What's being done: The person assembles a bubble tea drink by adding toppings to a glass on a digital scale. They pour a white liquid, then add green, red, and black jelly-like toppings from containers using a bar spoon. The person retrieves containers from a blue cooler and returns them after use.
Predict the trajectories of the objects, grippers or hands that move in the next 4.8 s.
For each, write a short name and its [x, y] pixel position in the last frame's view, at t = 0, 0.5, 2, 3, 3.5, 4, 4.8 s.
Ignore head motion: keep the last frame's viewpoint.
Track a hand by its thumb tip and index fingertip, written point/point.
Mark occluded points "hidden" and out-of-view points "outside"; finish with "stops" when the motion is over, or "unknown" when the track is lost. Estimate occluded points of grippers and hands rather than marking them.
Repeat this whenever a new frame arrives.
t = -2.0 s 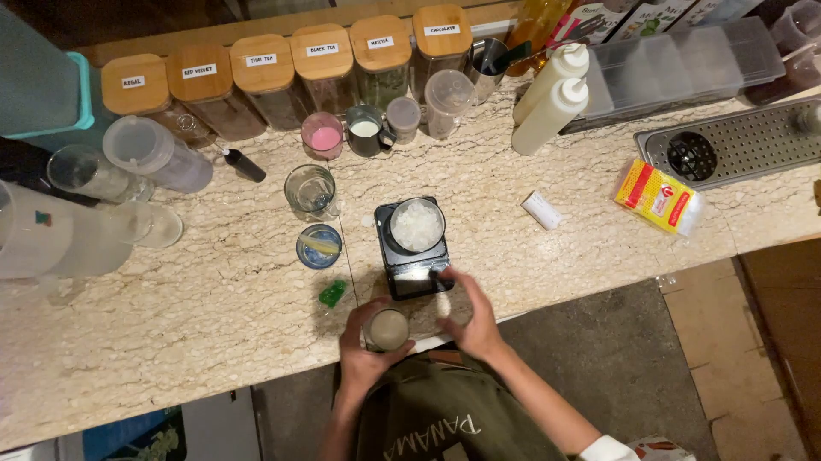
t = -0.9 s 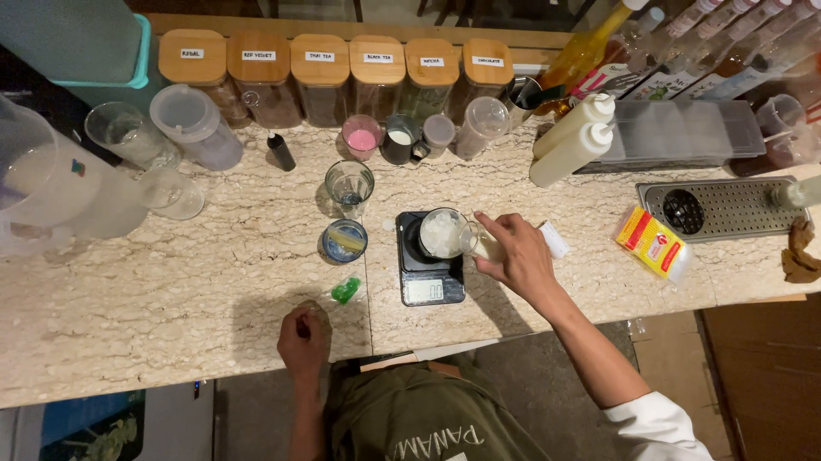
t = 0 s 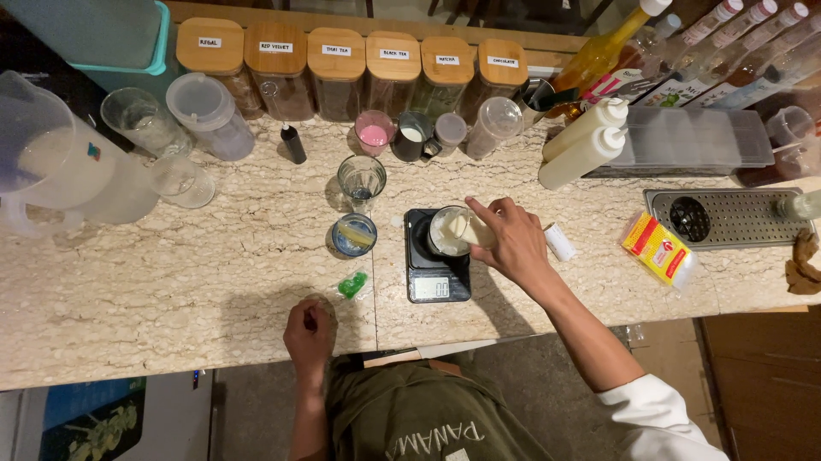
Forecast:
small glass of white liquid: [472, 230] [492, 234] [374, 112] [326, 131] stops
left hand: [320, 308]/[317, 301] [316, 307]/[315, 302] [320, 311]/[317, 305] [316, 311]/[318, 312] [327, 293]/[324, 282] [341, 239]/[341, 231] [345, 234]/[344, 234]
right hand: [465, 249]/[472, 198] [488, 254]/[488, 208] [351, 126]/[376, 72] [306, 141]/[309, 86] [342, 248]/[352, 218] [357, 237]/[356, 239] [359, 237]/[361, 238]

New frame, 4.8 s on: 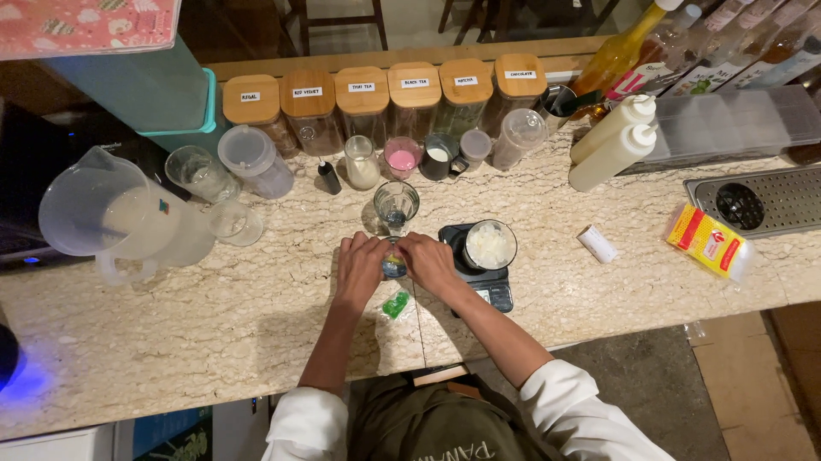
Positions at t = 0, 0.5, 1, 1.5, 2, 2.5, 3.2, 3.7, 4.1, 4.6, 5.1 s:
small clear plastic bag for green jelly: [395, 305] [395, 305] [399, 313] [428, 305] [502, 326] [517, 329] [519, 328] [544, 275] [510, 237] [503, 236] [498, 245]
left hand: [388, 255]/[387, 255] [380, 263]/[363, 251] [389, 312]/[400, 302] [423, 308]/[414, 289] [488, 323]/[487, 328] [520, 339]/[514, 333] [516, 323]/[514, 324] [540, 277]/[530, 274] [494, 242]/[506, 231] [492, 235]/[491, 238] [481, 240]/[476, 241]
right hand: [401, 257]/[404, 257] [409, 279]/[405, 274] [402, 319]/[399, 310] [448, 310]/[448, 295] [517, 329]/[515, 316] [527, 320]/[520, 303] [537, 337]/[543, 343] [570, 273]/[546, 254] [538, 242]/[529, 248] [534, 232]/[529, 233] [517, 247]/[521, 230]

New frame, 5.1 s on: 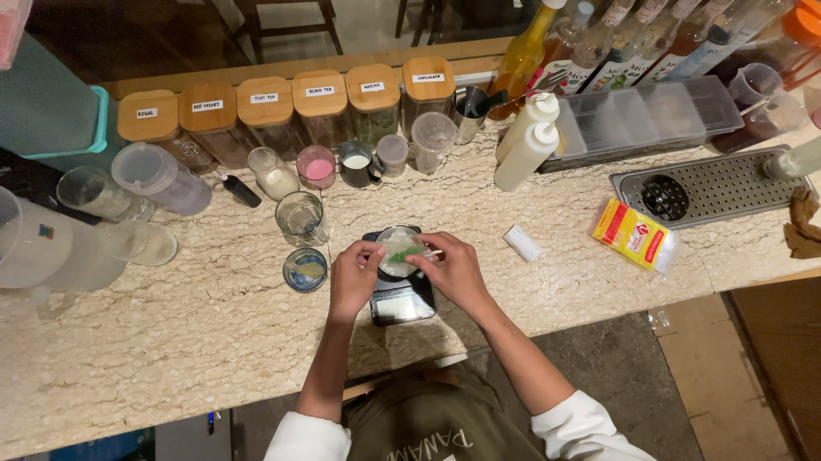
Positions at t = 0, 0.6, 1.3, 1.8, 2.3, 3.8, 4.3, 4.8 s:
small clear plastic bag for green jelly: [402, 254] [394, 254] [394, 252] [393, 252] [393, 249] [448, 375] outside outside
left hand: [383, 250]/[380, 251] [378, 252]/[375, 252] [380, 248]/[377, 247] [384, 250]/[380, 249] [378, 249]/[375, 245] [427, 372]/[441, 363] outside outside
right hand: [408, 257]/[412, 239] [404, 255]/[402, 239] [395, 255]/[396, 236] [402, 260]/[392, 252] [397, 259]/[389, 246] [443, 379]/[452, 360] outside outside

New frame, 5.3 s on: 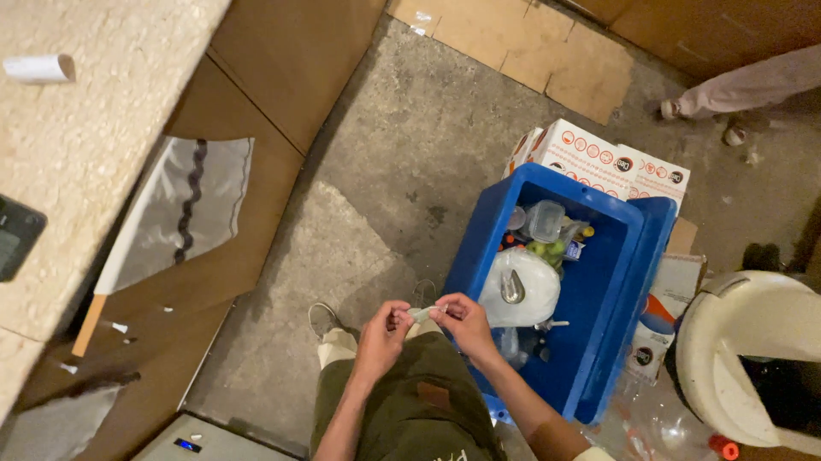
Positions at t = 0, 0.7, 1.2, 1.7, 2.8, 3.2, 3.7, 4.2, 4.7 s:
small clear plastic bag for green jelly: [422, 314] [605, 392] [715, 425] hidden hidden hidden hidden hidden hidden
clear lidded container of black jelly: [545, 220] [545, 220] [545, 220] [545, 220] [545, 220] [547, 217] [550, 239] [533, 299] [494, 307]
left hand: [409, 318]/[410, 309] [358, 425]/[354, 417] [379, 358]/[380, 352] [343, 359]/[345, 352] [288, 321]/[282, 327] [325, 321]/[322, 320] [471, 266]/[477, 246] [511, 251]/[535, 227] [488, 270]/[502, 252]
right hand: [431, 312]/[435, 307] [609, 407]/[616, 412] [715, 440]/[716, 446] [586, 375]/[594, 374] [499, 265]/[504, 265] [526, 226]/[562, 218] [536, 251]/[570, 240] [515, 308]/[554, 306] [479, 314]/[509, 304]

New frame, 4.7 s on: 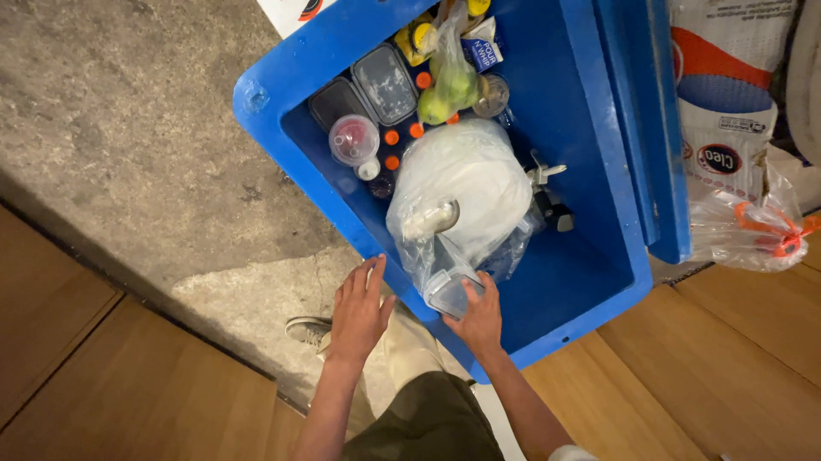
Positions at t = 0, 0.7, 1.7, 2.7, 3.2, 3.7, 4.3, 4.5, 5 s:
clear lidded container of black jelly: [453, 284] [484, 272] [518, 103] [510, 110] stops
lidded plastic cup of red topping: [354, 138] [354, 138] [354, 127] hidden hidden [233, 362] outside outside outside
clear lidded container of white topping: [385, 83] [385, 83] [385, 83] [384, 97] [390, 112] [371, 98] [196, 389] outside outside
left hand: [393, 301]/[384, 258] [382, 286]/[370, 251] [361, 149]/[370, 123] unknown
right hand: [445, 310]/[464, 278] [464, 306]/[521, 264] [492, 125]/[540, 89] [371, 109]/[385, 110] [367, 87]/[389, 73] [348, 112]/[385, 86] [240, 433]/[136, 376] outside outside

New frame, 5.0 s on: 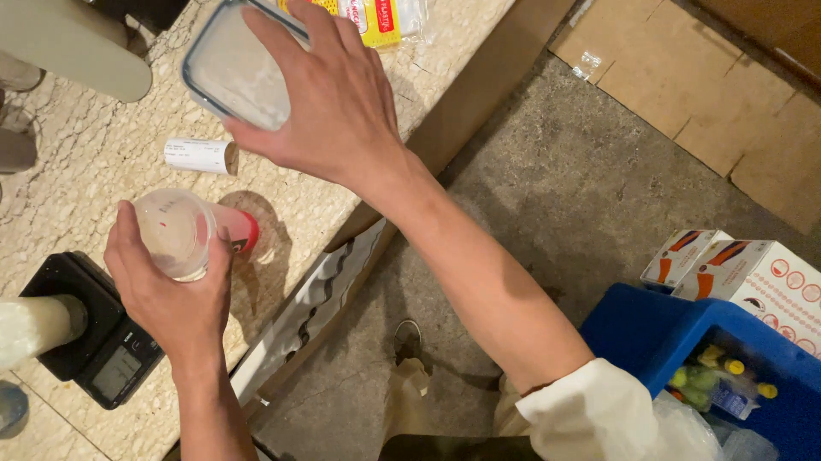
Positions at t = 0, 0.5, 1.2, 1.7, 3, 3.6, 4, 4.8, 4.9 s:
clear lidded container of black jelly: [738, 444] [738, 444] [738, 444] [738, 444] [738, 444] outside [712, 447] [50, 272] outside
lidded plastic cup of red topping: [190, 233] hidden hidden hidden hidden hidden [206, 218] stops
clear lidded container of white topping: [249, 67] hidden hidden hidden hidden hidden [271, 74] stops
clear lidded container of red jelly: hidden hidden [660, 340] [623, 342] [706, 411] [662, 402] [535, 410] [74, 437] [55, 380]
left hand: [217, 228]/[121, 204] [490, 356]/[478, 328] [583, 442]/[580, 423] [536, 443]/[538, 422] [703, 448]/[715, 381] [659, 442]/[662, 370] [552, 449]/[517, 377] [141, 443]/outside [109, 377]/outside
right hand: [233, 123]/[249, 14] [642, 378]/[645, 368] [653, 349]/[676, 353] [625, 335]/[646, 338] [725, 453]/[744, 458] outside outside/[783, 455] unknown

